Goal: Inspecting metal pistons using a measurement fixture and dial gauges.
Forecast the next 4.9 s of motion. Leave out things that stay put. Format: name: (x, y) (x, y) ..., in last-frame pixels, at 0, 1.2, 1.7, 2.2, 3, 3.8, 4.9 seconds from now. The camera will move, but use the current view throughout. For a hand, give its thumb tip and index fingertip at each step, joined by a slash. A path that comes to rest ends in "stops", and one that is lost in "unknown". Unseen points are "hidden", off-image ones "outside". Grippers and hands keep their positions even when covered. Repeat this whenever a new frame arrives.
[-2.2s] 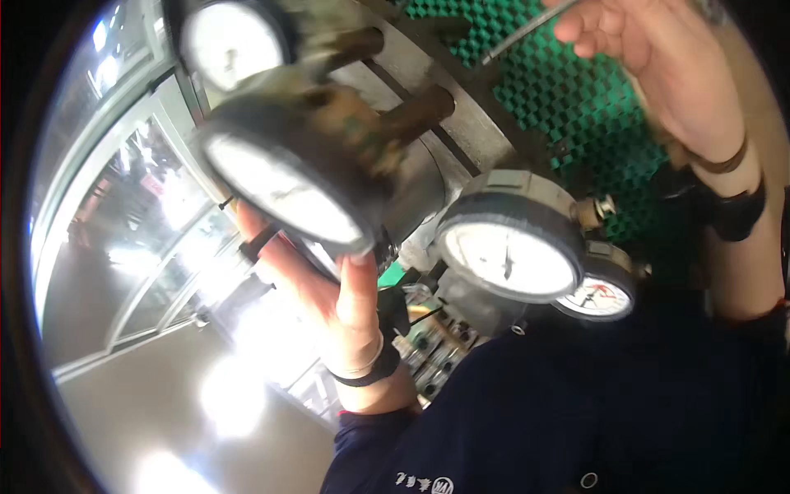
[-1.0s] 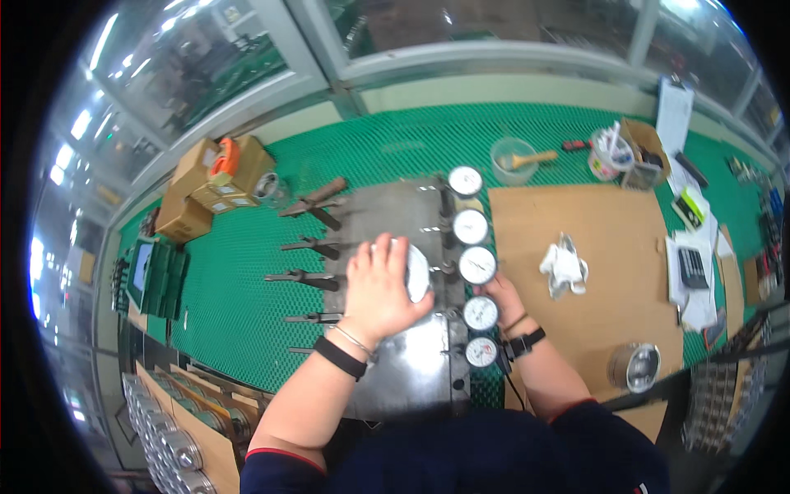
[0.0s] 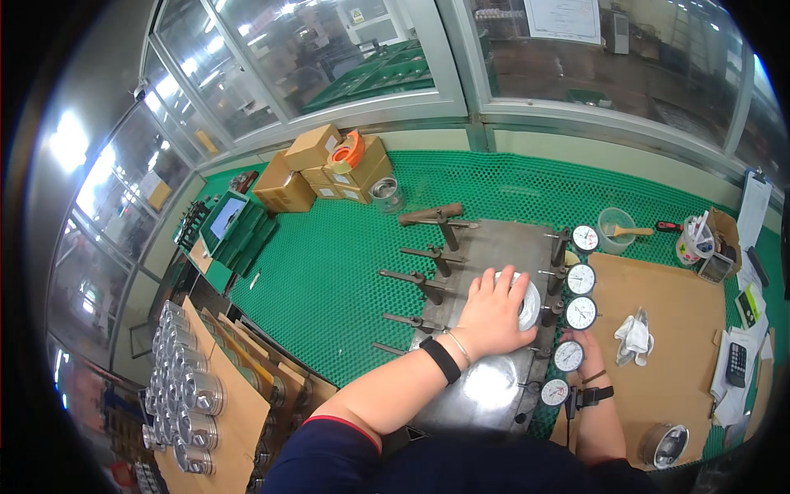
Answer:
grooved silver piston: (522, 304) (529, 300) (525, 297) (463, 333) (492, 308) (483, 312) (471, 307)
silver hex key: hidden hidden hidden (485, 384) (418, 311) (428, 299) (425, 298)
left hand: (528, 325)/(522, 274) (533, 325)/(524, 270) (528, 321)/(516, 269) (489, 414)/(497, 394) (412, 306)/(421, 313) (420, 297)/(433, 299) (416, 291)/(430, 302)
right hand: (576, 327)/(567, 328) (570, 349)/(572, 338) (581, 352)/(580, 354) (495, 416)/(498, 403) (506, 329)/(526, 263) (516, 344)/(485, 271) (494, 330)/(478, 263)

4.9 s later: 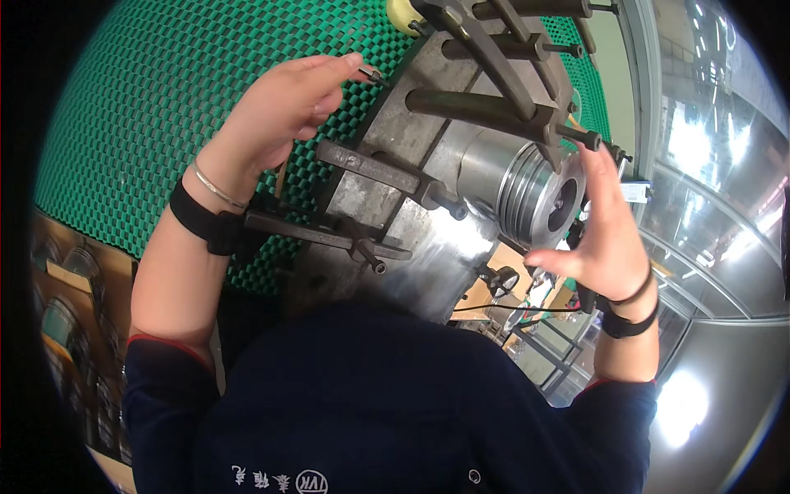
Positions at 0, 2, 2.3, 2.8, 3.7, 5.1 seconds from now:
grooved silver piston: (521, 188) (508, 198) (508, 198) (508, 198) (508, 198) (512, 185)
silver hex key: (364, 74) (344, 67) (340, 66) (315, 105) (379, 62) (398, 100)
dark steel pointer bar on a post: (509, 86) (457, 73) (451, 73) (446, 73) (487, 94) (462, 114)
left hand: (355, 53)/(365, 83) (331, 71)/(296, 128) (331, 68)/(294, 126) (346, 75)/(323, 113) (385, 98)/(380, 81) (392, 124)/(406, 92)
right hand: (537, 244)/(583, 134) (524, 123)/(507, 100) (518, 117)/(498, 97) (517, 120)/(504, 95) (510, 132)/(492, 106) (534, 245)/(556, 129)

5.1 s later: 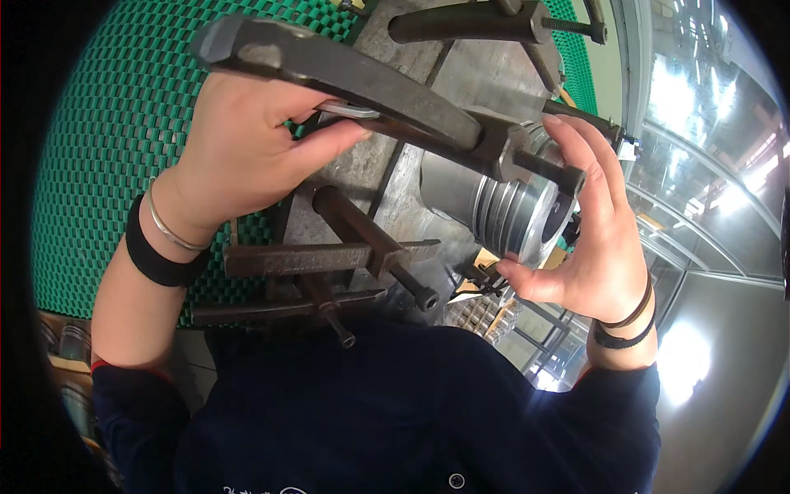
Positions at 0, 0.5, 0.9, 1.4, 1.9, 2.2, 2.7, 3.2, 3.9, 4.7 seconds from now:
silver hex key: (339, 109) (344, 111) (352, 103) (352, 110) (355, 108) (356, 109) (355, 113) (354, 111) (356, 111) (180, 67)
dark steel pointer bar on a post: (426, 114) (426, 107) (443, 85) (462, 87) (448, 89) (458, 90) (456, 91) (454, 92) (459, 98) (447, 105)
left hand: (336, 141)/(348, 96) (349, 136)/(358, 95) (347, 137)/(351, 93) (341, 140)/(348, 97) (343, 141)/(361, 102) (344, 140)/(358, 96) (351, 146)/(362, 101) (359, 153)/(357, 105) (358, 157)/(357, 104) (124, 71)/(147, 42)
right hand: (527, 261)/(551, 125) (575, 83)/(532, 65) (499, 73)/(481, 74) (437, 96)/(431, 104) (439, 125)/(422, 136) (425, 133)/(406, 147) unknown

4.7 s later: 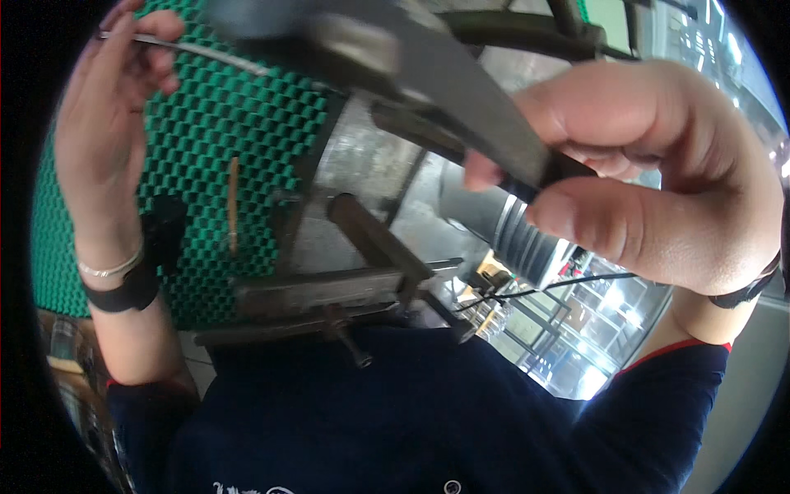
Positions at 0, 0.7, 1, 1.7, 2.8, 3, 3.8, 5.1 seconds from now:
silver hex key: (185, 47) (231, 48) (222, 45) (158, 27) (278, 63) (299, 72) (234, 42) (282, 67)
dark steel pointer bar on a post: (475, 111) (524, 112) (521, 109) (469, 116) (460, 108) (466, 105) (444, 107) (444, 107)
left hand: (124, 48)/(152, 18) (166, 39)/(184, 12) (122, 48)/outside (105, 74)/(160, 16) (96, 77)/(155, 12) (106, 66)/(149, 26) (149, 43)/(162, 31) (278, 47)/(306, 72)
right hand: (486, 198)/(473, 221) (555, 236)/(503, 170) (554, 225)/(494, 169) (566, 223)/(501, 176) (564, 249)/(506, 162) (563, 240)/(509, 155) (674, 354)/(676, 296) (565, 361)/(555, 338)

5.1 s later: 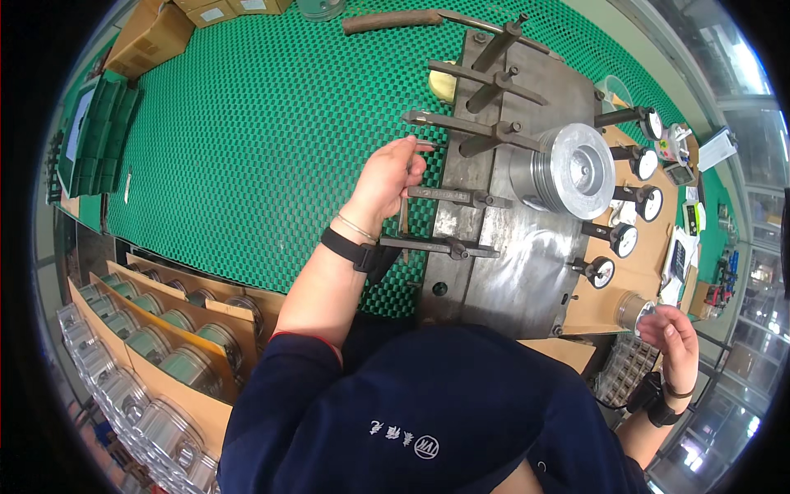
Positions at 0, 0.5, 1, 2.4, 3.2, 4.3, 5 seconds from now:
silver hex key: (417, 147) (420, 147) (409, 158) outside outside outside outside
left hand: (412, 137)/(430, 148) (420, 141)/(429, 159) (415, 168)/(411, 167) unknown
right hand: (669, 325)/(660, 308) (663, 312)/(653, 297) (662, 301)/(650, 286) (511, 473)/(492, 476) outside outside outside

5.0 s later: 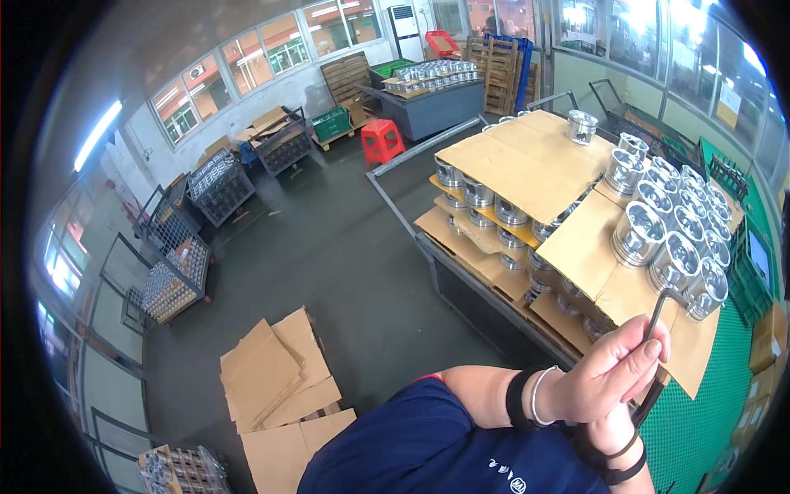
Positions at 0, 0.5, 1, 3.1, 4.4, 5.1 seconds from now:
silver hex key: (654, 321) (697, 380) (694, 420) outside outside outside
left hand: (655, 345)/(661, 359) (684, 413)/(683, 412) (676, 457)/(681, 444) outside outside outside
right hand: (581, 395)/(583, 374) (582, 411)/(587, 387) (577, 461)/(574, 438) unknown

